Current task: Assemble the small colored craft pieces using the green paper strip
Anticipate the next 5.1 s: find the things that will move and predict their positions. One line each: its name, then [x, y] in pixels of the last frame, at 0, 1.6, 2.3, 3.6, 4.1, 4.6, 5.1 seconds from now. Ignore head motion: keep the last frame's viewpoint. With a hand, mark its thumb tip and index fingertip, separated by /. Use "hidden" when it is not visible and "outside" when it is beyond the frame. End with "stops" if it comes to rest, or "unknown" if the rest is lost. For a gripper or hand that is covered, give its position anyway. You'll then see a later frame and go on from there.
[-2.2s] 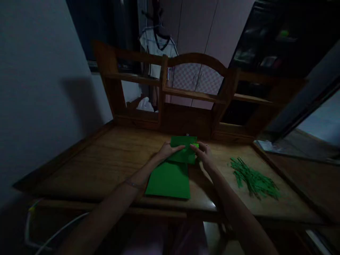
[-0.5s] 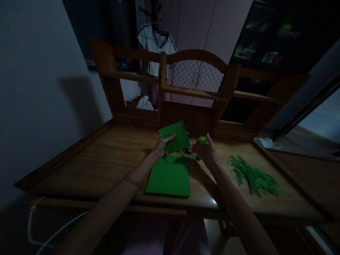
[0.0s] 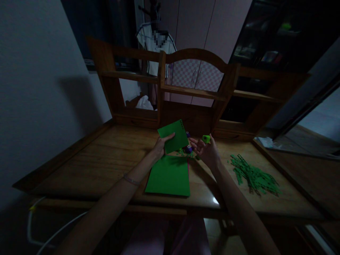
green paper sheet with punched edge: [173, 137] [177, 141] stops
small lime green craft punch: [207, 140] [197, 142] [196, 140] [193, 141] stops
left hand: [174, 135]/[175, 132] [179, 139]/[179, 136] stops
right hand: [209, 134]/[205, 146] [201, 136]/[197, 145] [199, 139]/[195, 141] [197, 139]/[194, 143] [197, 139]/[194, 143] [195, 141]/[193, 143] [192, 144]/[191, 146]

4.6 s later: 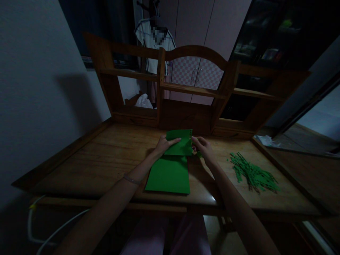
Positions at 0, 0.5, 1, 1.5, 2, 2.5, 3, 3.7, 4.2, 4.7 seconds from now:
right hand: [195, 139]/[193, 142] [192, 142]/[191, 144] [191, 143]/[191, 145] [189, 145]/[188, 143] stops

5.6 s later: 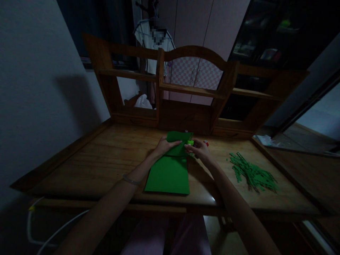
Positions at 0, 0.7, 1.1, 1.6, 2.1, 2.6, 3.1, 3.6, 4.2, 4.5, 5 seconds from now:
small lime green craft punch: [190, 143] [191, 144] [192, 144] [192, 142] [199, 139] [200, 139] [201, 140] [200, 139] [194, 141] stops
right hand: [188, 146]/[188, 142] [188, 145]/[188, 142] [189, 146]/[189, 143] [189, 144]/[189, 142] [202, 135]/[197, 140] [207, 134]/[197, 143] [207, 135]/[197, 144] [198, 138]/[198, 143] [196, 138]/[195, 144] stops

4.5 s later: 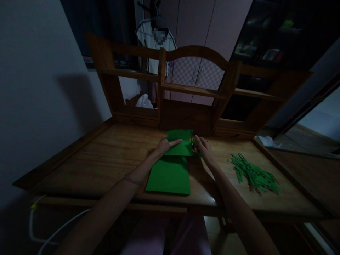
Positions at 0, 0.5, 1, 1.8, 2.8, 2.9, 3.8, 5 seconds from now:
right hand: [198, 139]/[196, 145] [196, 140]/[195, 146] [192, 142]/[193, 146] [190, 144]/[190, 144] stops

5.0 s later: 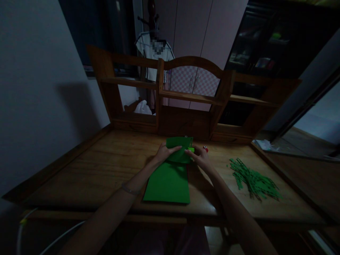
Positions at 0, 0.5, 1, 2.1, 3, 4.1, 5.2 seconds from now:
small lime green craft punch: [191, 150] [193, 150] [194, 147] [198, 148] [196, 147] [193, 148] [190, 149]
right hand: [187, 152]/[187, 149] [189, 151]/[189, 150] [191, 148]/[190, 148] [203, 141]/[194, 153] [198, 143]/[197, 152] [194, 146]/[194, 152] [188, 151]/[191, 153]

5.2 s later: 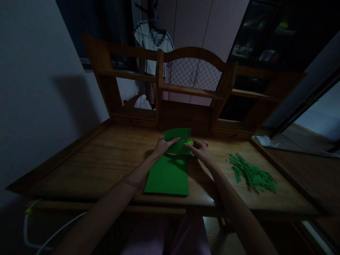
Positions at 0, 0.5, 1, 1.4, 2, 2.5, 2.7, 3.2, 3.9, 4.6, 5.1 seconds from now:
right hand: [188, 145]/[191, 148] [188, 146]/[189, 147] [188, 146]/[189, 147] [188, 146]/[187, 145] [187, 146]/[187, 145] [187, 146]/[187, 144] [187, 146]/[187, 144] [188, 146]/[186, 145] [187, 146]/[186, 143] [188, 146]/[186, 143] [189, 145]/[189, 145]

